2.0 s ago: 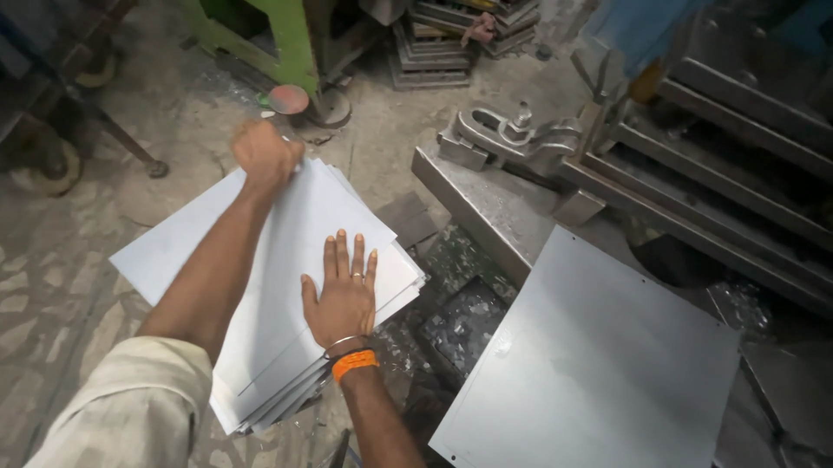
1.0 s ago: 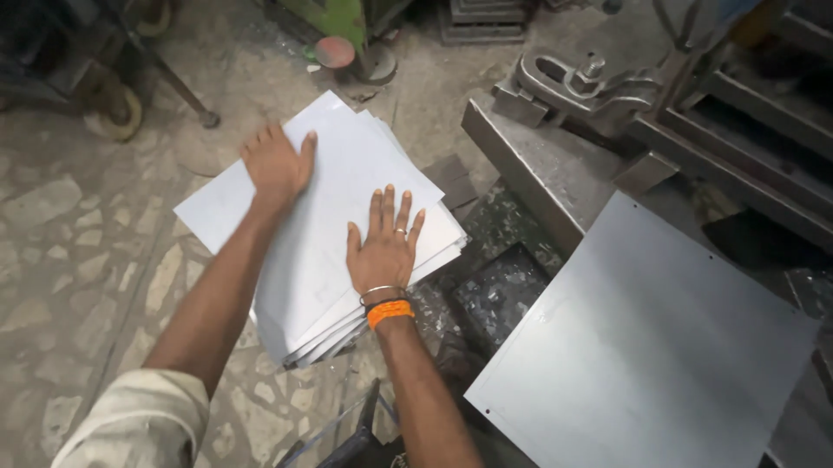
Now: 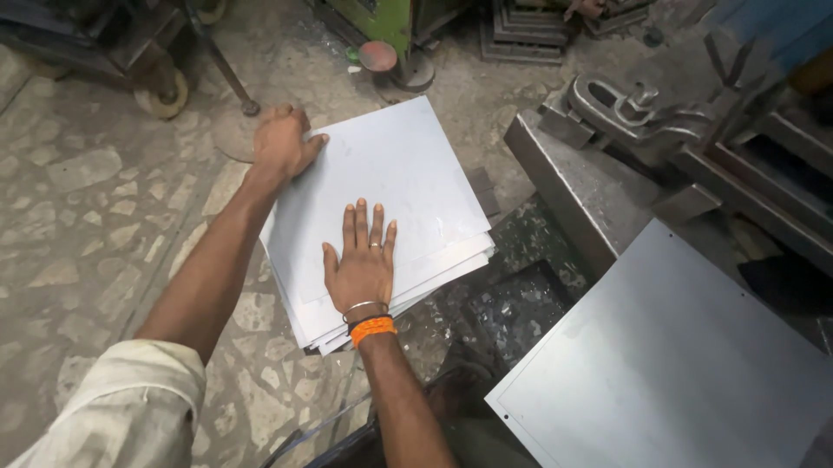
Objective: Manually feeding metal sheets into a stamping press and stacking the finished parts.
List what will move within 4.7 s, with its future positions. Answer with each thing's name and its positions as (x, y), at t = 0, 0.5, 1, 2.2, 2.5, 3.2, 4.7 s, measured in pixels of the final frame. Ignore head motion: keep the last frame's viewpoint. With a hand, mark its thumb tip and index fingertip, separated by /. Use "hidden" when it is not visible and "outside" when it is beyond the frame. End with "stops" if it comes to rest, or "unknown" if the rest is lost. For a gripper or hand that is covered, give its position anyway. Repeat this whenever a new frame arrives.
grey metal sheet: (375, 212) (372, 211) (369, 213) (367, 186) (391, 218) (368, 227) (364, 221)
left hand: (322, 139)/(304, 132) (317, 129)/(300, 131) (376, 126)/(363, 105) (398, 42)/(393, 35) (428, 89)/(419, 59) (394, 177)/(370, 143) (401, 172)/(369, 137)
right hand: (324, 244)/(350, 208) (325, 242)/(351, 205) (326, 241)/(350, 205) (443, 260)/(484, 254) (471, 264)/(476, 260) (459, 242)/(508, 229) (483, 212)/(492, 201)

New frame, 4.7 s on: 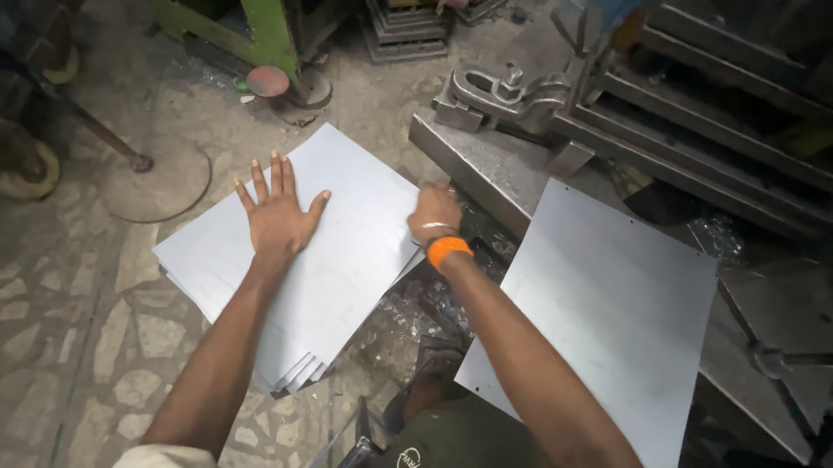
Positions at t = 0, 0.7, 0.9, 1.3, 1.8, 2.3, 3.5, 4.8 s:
grey metal sheet: (302, 247) (303, 245) (304, 244) (303, 243) (304, 242) (305, 241) (314, 241) (371, 264)
left hand: (327, 190)/(286, 163) (325, 190)/(284, 163) (326, 191)/(284, 164) (326, 190)/(284, 163) (328, 190)/(285, 163) (329, 189)/(287, 162) (335, 195)/(294, 158) (316, 260)/(299, 241)
right hand: (417, 210)/(422, 198) (430, 208)/(428, 198) (424, 202)/(428, 195) (425, 190)/(427, 190) (425, 189)/(424, 190) (420, 188)/(426, 191) (396, 117)/(410, 145) (405, 305)/(413, 281)

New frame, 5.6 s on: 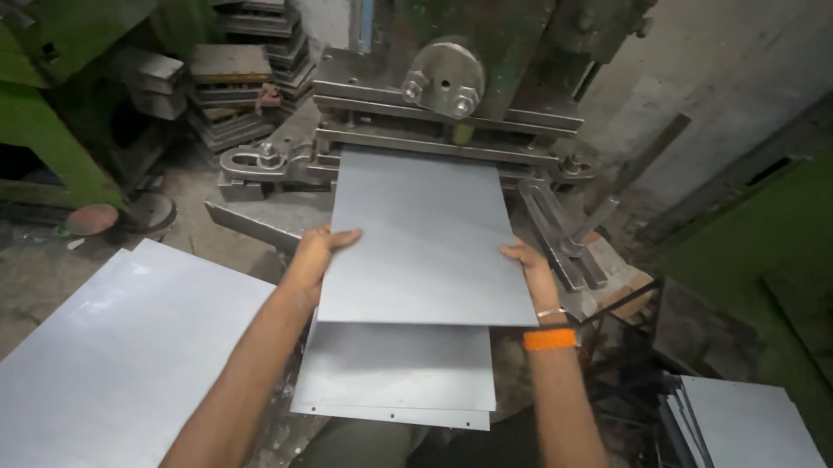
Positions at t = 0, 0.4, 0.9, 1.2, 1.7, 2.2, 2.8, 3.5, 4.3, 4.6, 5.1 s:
grey metal sheet: (423, 231) (428, 225) (435, 231) (429, 235) (430, 241) (380, 333) (422, 252) (440, 245) (434, 244) (428, 247) (381, 354)
left hand: (357, 232)/(354, 227) (362, 221)/(356, 220) (370, 223)/(368, 223) (366, 223)/(362, 222) (365, 225)/(362, 219) (289, 301)/(326, 289) (329, 242)/(342, 240) (378, 224)/(366, 218) (383, 218)/(365, 216) (376, 218)/(368, 215) (155, 240)/(122, 205)
right hand: (504, 249)/(501, 238) (512, 248)/(508, 238) (530, 246)/(523, 243) (524, 250)/(519, 244) (515, 248)/(512, 241) (425, 271)/(414, 231) (513, 273)/(511, 257) (529, 265)/(526, 257) (530, 259)/(527, 255) (524, 265)/(526, 255) (328, 341)/(330, 304)

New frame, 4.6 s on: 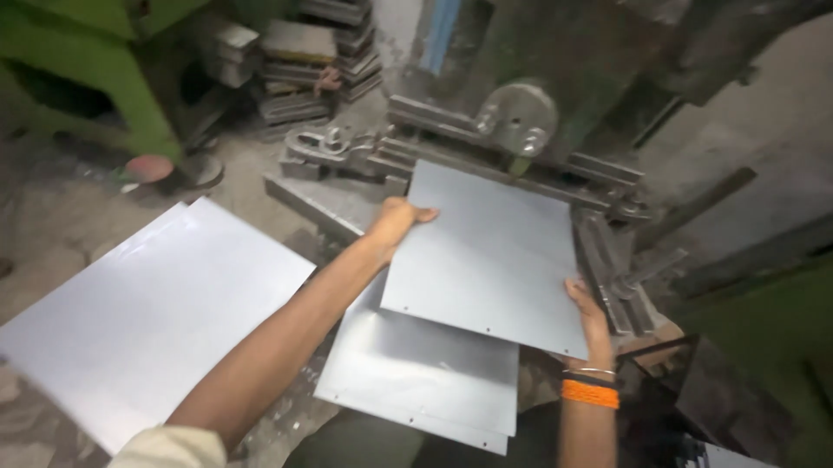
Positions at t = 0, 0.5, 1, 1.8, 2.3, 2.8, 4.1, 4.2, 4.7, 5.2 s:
grey metal sheet: (487, 256) (431, 353) stops
grey metal sheet: (156, 319) (156, 319) (177, 348) (481, 246) (489, 246) (491, 253) (459, 355) (466, 335) (501, 264) (501, 258)
left hand: (438, 217)/(428, 212) (231, 197)/(210, 160) (172, 331)/(137, 313) (419, 229)/(412, 219) (430, 233)/(427, 223) (433, 240)/(429, 231) (384, 333)/(405, 317) (392, 328)/(409, 297) (444, 225)/(430, 209) (445, 220)/(432, 206)
right hand: (573, 292)/(577, 283) (376, 327)/(385, 293) (230, 370)/(239, 351) (567, 281)/(560, 271) (575, 285)/(571, 275) (574, 293)/(565, 285) (441, 306)/(475, 235) (481, 302)/(532, 249) (584, 294)/(574, 280) (573, 299)/(575, 277)

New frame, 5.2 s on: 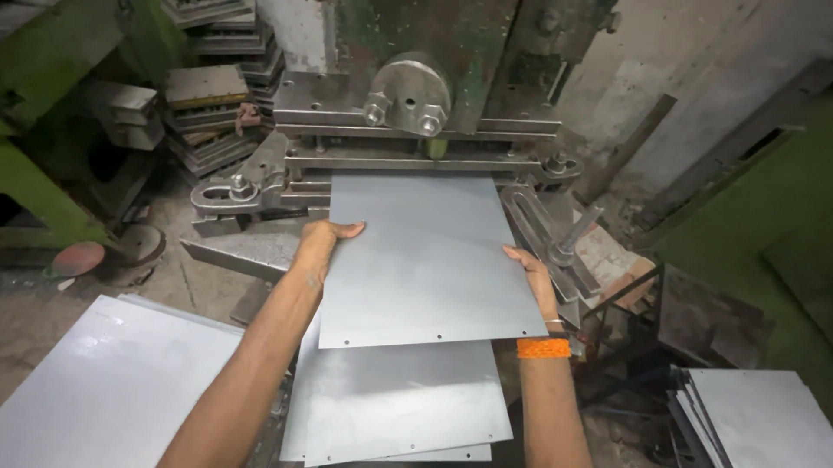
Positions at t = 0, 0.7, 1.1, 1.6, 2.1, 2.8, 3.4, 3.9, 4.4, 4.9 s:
grey metal sheet: (422, 254) (415, 257) (412, 258) (372, 342) stops
grey metal sheet: (111, 390) (111, 390) (111, 390) (111, 390) (111, 390) (86, 417) (86, 420) (82, 428) (101, 456) (275, 349)
left hand: (361, 234)/(349, 224) (360, 229)/(343, 224) (359, 231)/(347, 224) (180, 258)/(159, 235) (218, 398)/(185, 364) (248, 347)/(240, 343) (245, 347)/(238, 340) (236, 334)/(233, 330) (138, 439)/(94, 435) (193, 358)/(199, 345)
right hand: (506, 270)/(502, 251) (503, 272)/(496, 252) (509, 262)/(500, 253) (386, 307)/(386, 278) outside outside/(196, 414) outside/(196, 416) outside/(209, 410) outside (365, 336)/(370, 319)

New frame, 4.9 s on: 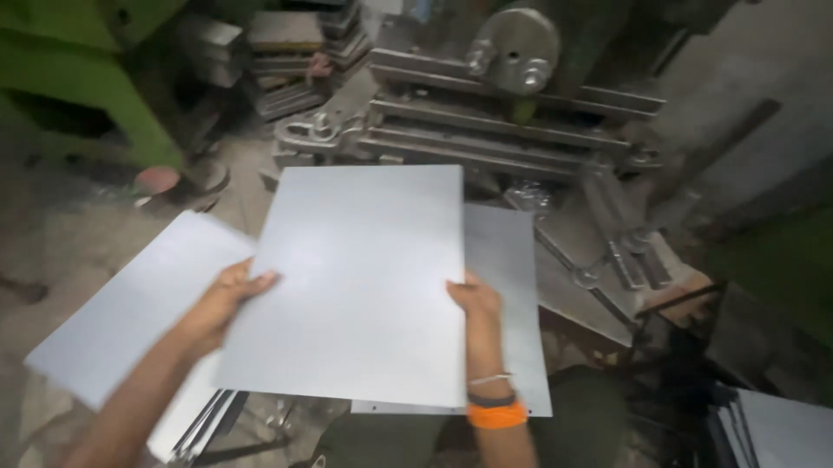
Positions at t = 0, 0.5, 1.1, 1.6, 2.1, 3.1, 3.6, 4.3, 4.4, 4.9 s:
grey metal sheet: (358, 279) (507, 214) (507, 210) (497, 217) (454, 277) (524, 253) (521, 217) (520, 222) stops
left hand: (271, 274)/(274, 263) (426, 202)/(419, 190) (437, 198)/(428, 189) (439, 196)/(428, 181) (341, 219)/(394, 221) (415, 213)/(409, 204) (444, 179)/(429, 174) stops
right hand: (439, 286)/(443, 271) (578, 237)/(571, 226) (576, 262)/(580, 234) (580, 255)/(575, 232) (542, 262)/(545, 238) (585, 273)/(587, 251) (581, 237)/(585, 218) (585, 247)/(581, 229) (585, 244)/(581, 227) (591, 241)/(584, 226)

